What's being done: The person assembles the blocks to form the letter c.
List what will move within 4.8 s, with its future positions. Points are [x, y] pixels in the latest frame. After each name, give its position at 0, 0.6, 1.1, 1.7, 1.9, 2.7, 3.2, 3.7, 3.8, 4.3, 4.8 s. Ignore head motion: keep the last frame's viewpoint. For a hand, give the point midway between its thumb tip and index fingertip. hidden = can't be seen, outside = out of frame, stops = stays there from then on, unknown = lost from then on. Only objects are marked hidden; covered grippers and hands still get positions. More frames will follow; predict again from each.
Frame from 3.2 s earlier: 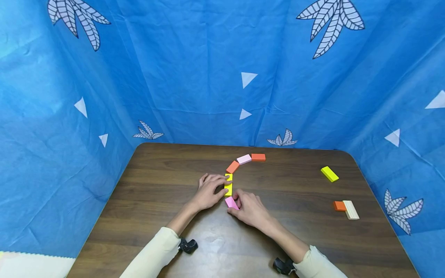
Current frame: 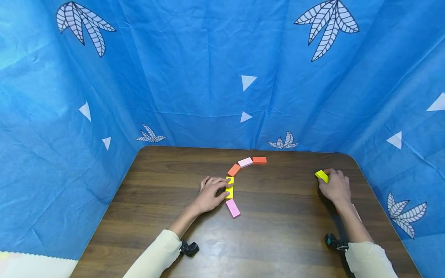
yellow rectangular block: [323, 177] [310, 181] [299, 187] [285, 193] [282, 195] [265, 203] [257, 211] [250, 217] [249, 219] stops
right hand: [326, 177] [311, 182] [299, 187] [285, 194] [281, 197] [263, 205] [254, 214] [247, 221] [246, 222] stops

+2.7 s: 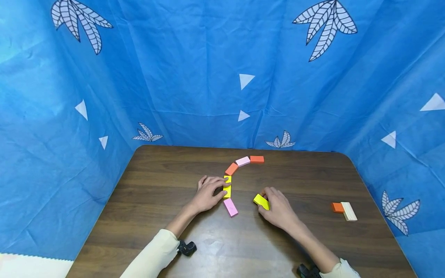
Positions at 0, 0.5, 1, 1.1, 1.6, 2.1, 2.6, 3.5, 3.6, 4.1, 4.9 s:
yellow rectangular block: [262, 202] [254, 209] [247, 216] [246, 217] stops
right hand: [260, 204] [251, 213] [244, 220] [243, 221] [241, 223] [242, 223] [255, 216] [341, 203] [346, 204] [351, 211] [357, 209]

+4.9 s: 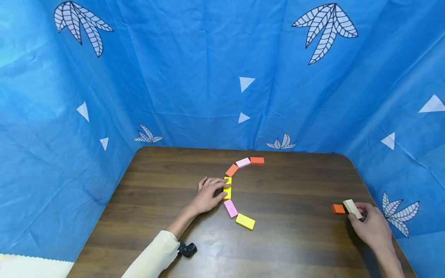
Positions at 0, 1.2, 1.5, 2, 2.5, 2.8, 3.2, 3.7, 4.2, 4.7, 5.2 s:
cream rectangular block: [353, 208] [314, 210] [303, 210] [289, 212] [276, 217] [272, 219] [267, 223] stops
right hand: [357, 211] [316, 213] [304, 215] [290, 216] [277, 220] [272, 223] [268, 227] [265, 228] [265, 229] [283, 217] [336, 206]

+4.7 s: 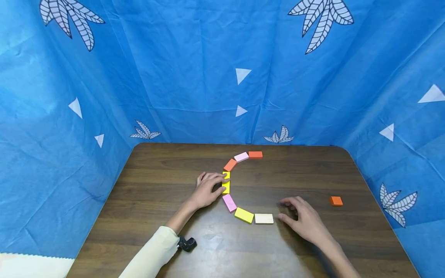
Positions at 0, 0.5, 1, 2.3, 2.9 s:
small orange square block: [337, 201] [337, 201] [336, 201] [303, 206] [288, 211]
right hand: [281, 211] [335, 198] [337, 202] [302, 209] [286, 215]

